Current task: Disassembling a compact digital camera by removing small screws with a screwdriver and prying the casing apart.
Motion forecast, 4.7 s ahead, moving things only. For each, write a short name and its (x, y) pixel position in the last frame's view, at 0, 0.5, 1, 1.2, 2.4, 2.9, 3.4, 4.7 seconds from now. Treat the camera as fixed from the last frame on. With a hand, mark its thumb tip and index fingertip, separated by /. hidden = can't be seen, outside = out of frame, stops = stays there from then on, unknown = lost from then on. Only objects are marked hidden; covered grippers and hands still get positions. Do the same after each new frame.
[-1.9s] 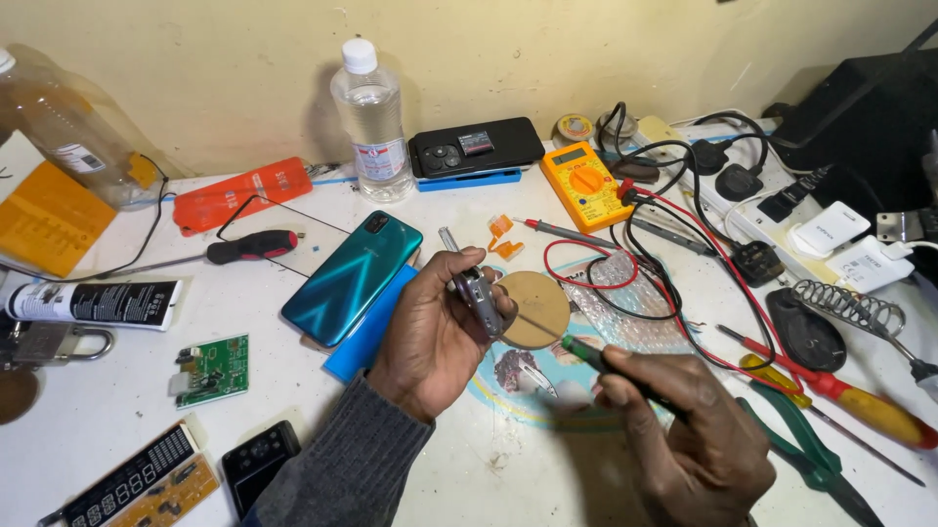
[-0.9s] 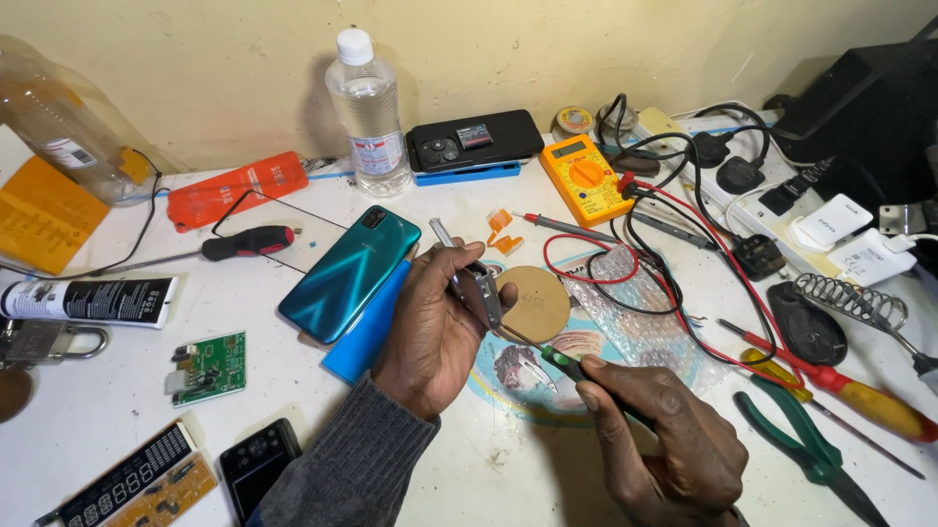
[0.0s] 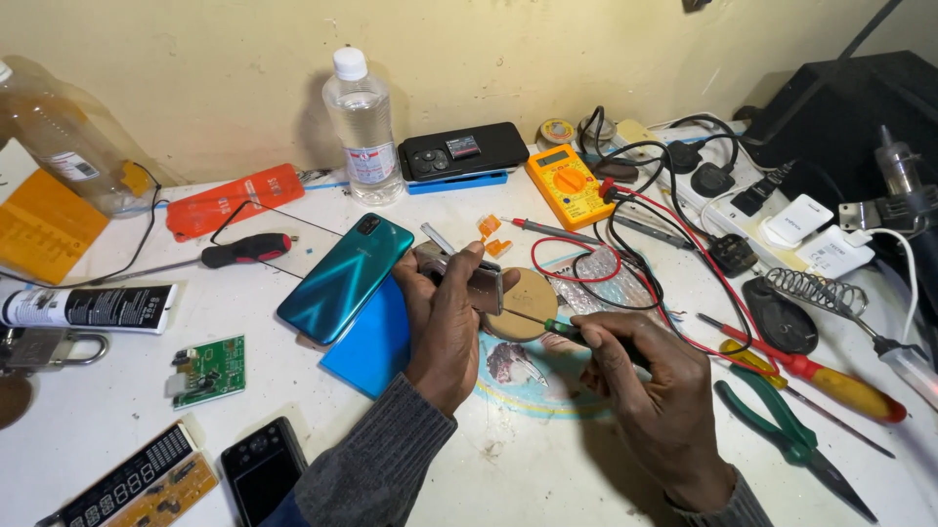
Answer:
silver compact digital camera: (466, 280) (470, 281) (469, 280) (472, 282) (464, 277) (486, 288) (513, 304) (500, 354)
small green-handled screwdriver: (575, 332) (578, 332) (571, 322) (576, 329) (588, 318) (599, 313) (614, 308) (598, 320)
left hand: (472, 246)/(435, 246) (475, 247)/(437, 253) (478, 247)/(438, 254) (479, 250)/(441, 255) (468, 243)/(431, 240) (526, 280)/(521, 286) (504, 308)/(508, 299) (515, 373)/(512, 287)
right hand: (590, 339)/(582, 326) (589, 336)/(592, 325) (589, 336)/(584, 320) (589, 333)/(590, 318) (594, 330)/(603, 315) (606, 323)/(615, 312) (619, 319)/(626, 307) (549, 386)/(545, 373)

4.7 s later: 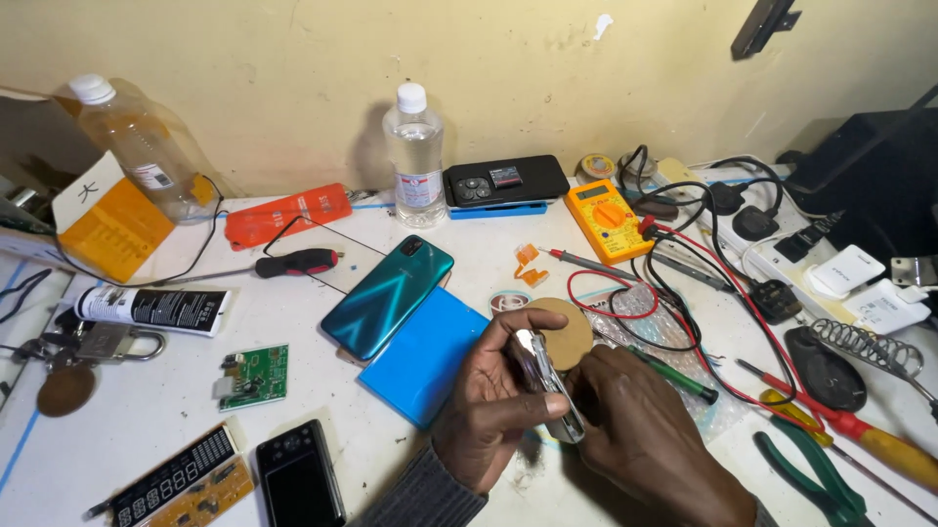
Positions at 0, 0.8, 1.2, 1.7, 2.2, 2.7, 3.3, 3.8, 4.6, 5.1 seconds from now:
silver compact digital camera: (545, 384) (564, 398) (548, 387) (538, 383) (530, 377) (527, 367) (520, 344) (527, 339) stops
small green-handled screwdriver: (645, 362) (645, 362) (645, 362) (645, 362) (645, 362) (645, 362) (652, 361) (627, 319) (616, 355) (619, 350)
left hand: (562, 405)/(559, 318) (572, 419)/(567, 336) (556, 396)/(546, 322) (546, 386)/(527, 321) (529, 350)/(523, 326) (546, 372)/(526, 319) (564, 386)/(522, 299) (561, 358)/(544, 298) (563, 360)/(543, 301) (569, 363)/(551, 302)
right hand: (583, 419)/(581, 406) (609, 401)/(580, 399) (600, 412)/(573, 400) (577, 407)/(569, 405) (564, 423)/(561, 406) (559, 415)/(566, 406) (651, 374)/(645, 358) (644, 338)/(636, 306) (632, 355)/(633, 351) (633, 362)/(630, 347)

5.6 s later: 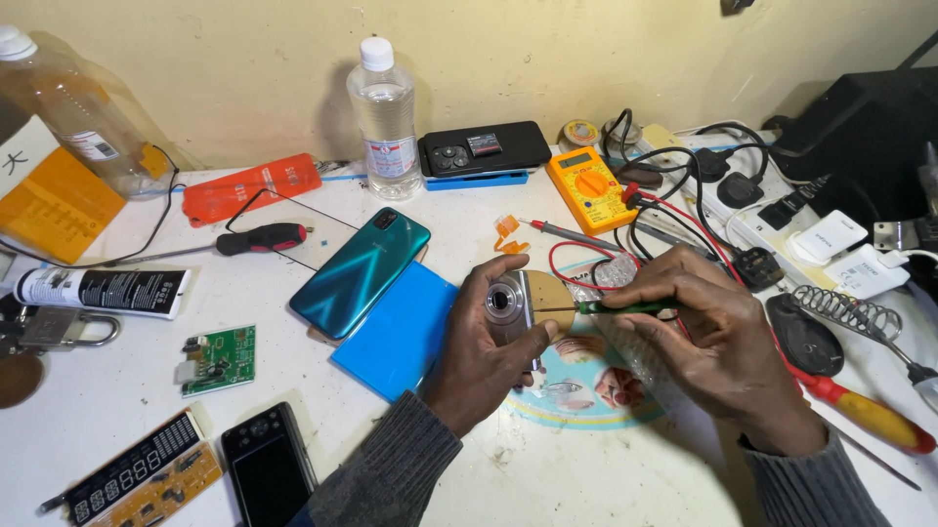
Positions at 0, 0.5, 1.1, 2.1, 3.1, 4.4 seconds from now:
silver compact digital camera: (510, 316) (514, 304) (512, 303) (513, 304) (503, 302) (496, 301)
small green-handled screwdriver: (602, 307) (613, 295) (610, 296) (612, 300) (610, 296) (616, 281)
left hand: (556, 330)/(529, 262) (568, 316)/(533, 246) (567, 317)/(529, 244) (564, 320)/(528, 244) (535, 315)/(498, 242) (525, 318)/(480, 248)
right hand: (622, 314)/(612, 299) (633, 293)/(620, 291) (617, 312)/(624, 282) (625, 299)/(621, 293) (617, 305)/(620, 287) (620, 292)/(622, 267)

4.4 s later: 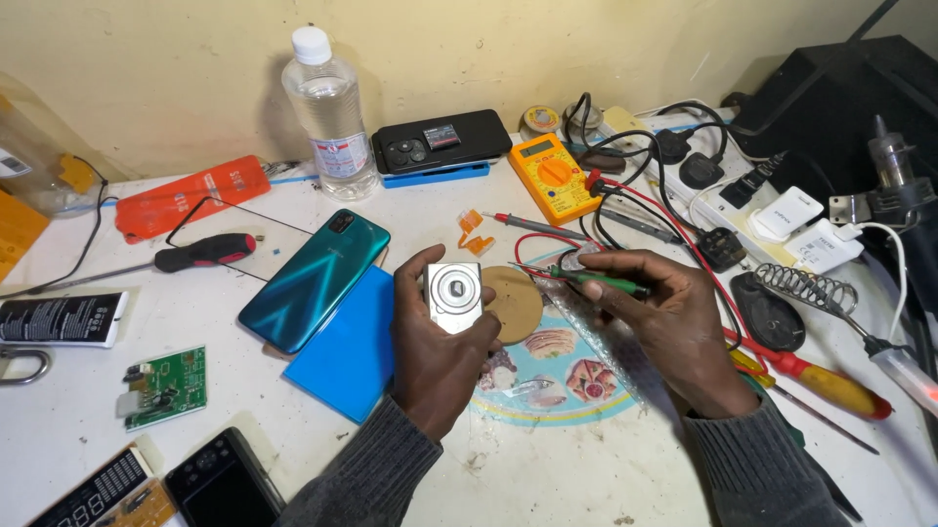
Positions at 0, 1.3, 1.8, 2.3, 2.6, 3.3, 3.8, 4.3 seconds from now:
small green-handled screwdriver: (576, 275) (525, 277) (518, 271) (498, 296) (511, 265) (551, 284) (537, 297) (542, 298)
left hand: (486, 318)/(437, 248) (479, 320)/(435, 258) (479, 319)/(433, 257) (477, 318)/(432, 255) (478, 319)/(433, 261) (445, 265)/(452, 246) (448, 265)/(457, 248) (457, 268)/(456, 255)
right hand: (582, 285)/(584, 258) (508, 314)/(506, 302) (506, 302)/(502, 297) (502, 323)/(506, 316) (507, 303)/(511, 299) (567, 296)/(569, 272) (547, 307)/(554, 287) (546, 308)/(554, 286)

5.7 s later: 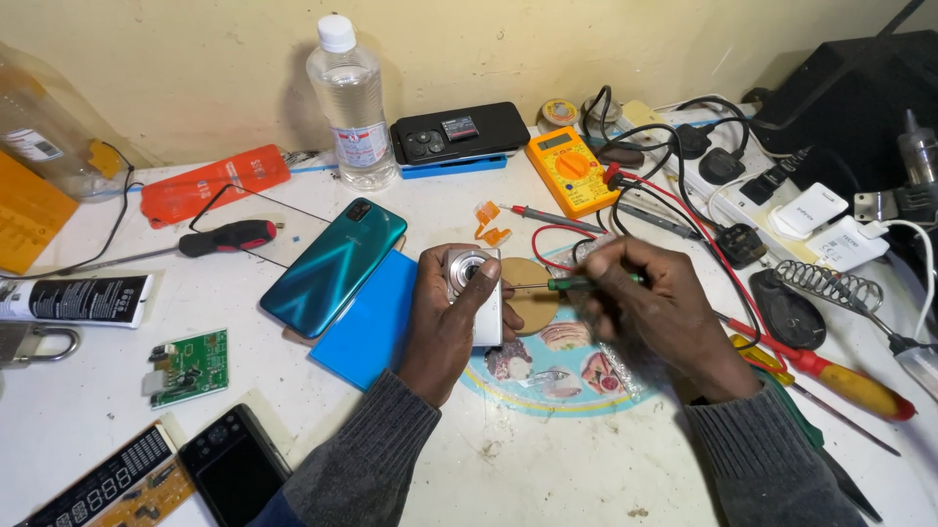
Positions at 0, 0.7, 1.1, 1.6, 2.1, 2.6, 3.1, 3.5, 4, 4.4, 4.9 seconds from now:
silver compact digital camera: (476, 294) (477, 296) (477, 296) (477, 295) (475, 292) (477, 293) (498, 280) (479, 278) (480, 306) (479, 305) (475, 315)
small green-handled screwdriver: (575, 283) (576, 281) (575, 276) (576, 279) (581, 277) (584, 278) (605, 270) (599, 258) (583, 254) (604, 264) (582, 290)
left hand: (494, 264)/(478, 253) (497, 265)/(478, 254) (495, 263)/(475, 253) (493, 261)/(474, 251) (509, 277)/(470, 250) (509, 284)/(471, 249) (511, 291)/(498, 243) (502, 284)/(482, 240) (479, 256)/(488, 258) (483, 267)/(499, 248) (475, 261)/(489, 269)
right hand: (589, 270)/(590, 284) (587, 274)/(589, 270) (583, 281)/(585, 264) (583, 283)/(581, 270) (588, 285)/(588, 268) (591, 285)/(591, 268) (610, 276)/(614, 252) (613, 267)/(614, 247) (596, 271)/(587, 255) (617, 273)/(624, 255) (597, 294)/(602, 278)

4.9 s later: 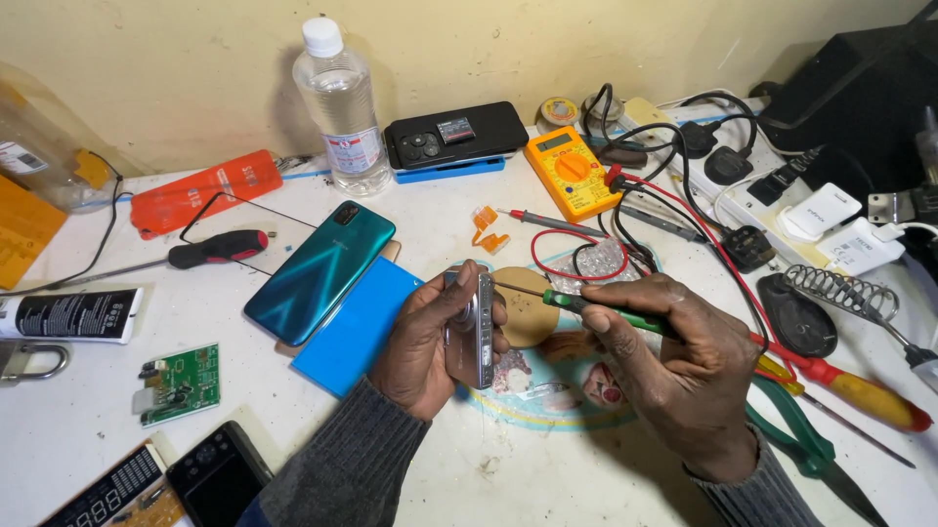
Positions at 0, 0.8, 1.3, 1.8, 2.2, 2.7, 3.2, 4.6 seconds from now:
left hand: (469, 271)/(485, 278) (478, 271)/(492, 280) (478, 271)/(494, 281) (483, 272)/(494, 281) (501, 284)/(494, 292) (498, 282)/(500, 290) (498, 286)/(502, 288) (507, 287)/(508, 287)
right hand: (595, 309)/(600, 291) (600, 309)/(602, 292) (600, 307)/(603, 293) (595, 309)/(599, 294) (615, 296)/(596, 302) (595, 291)/(597, 278) (589, 296)/(589, 278) (588, 298)/(588, 277)

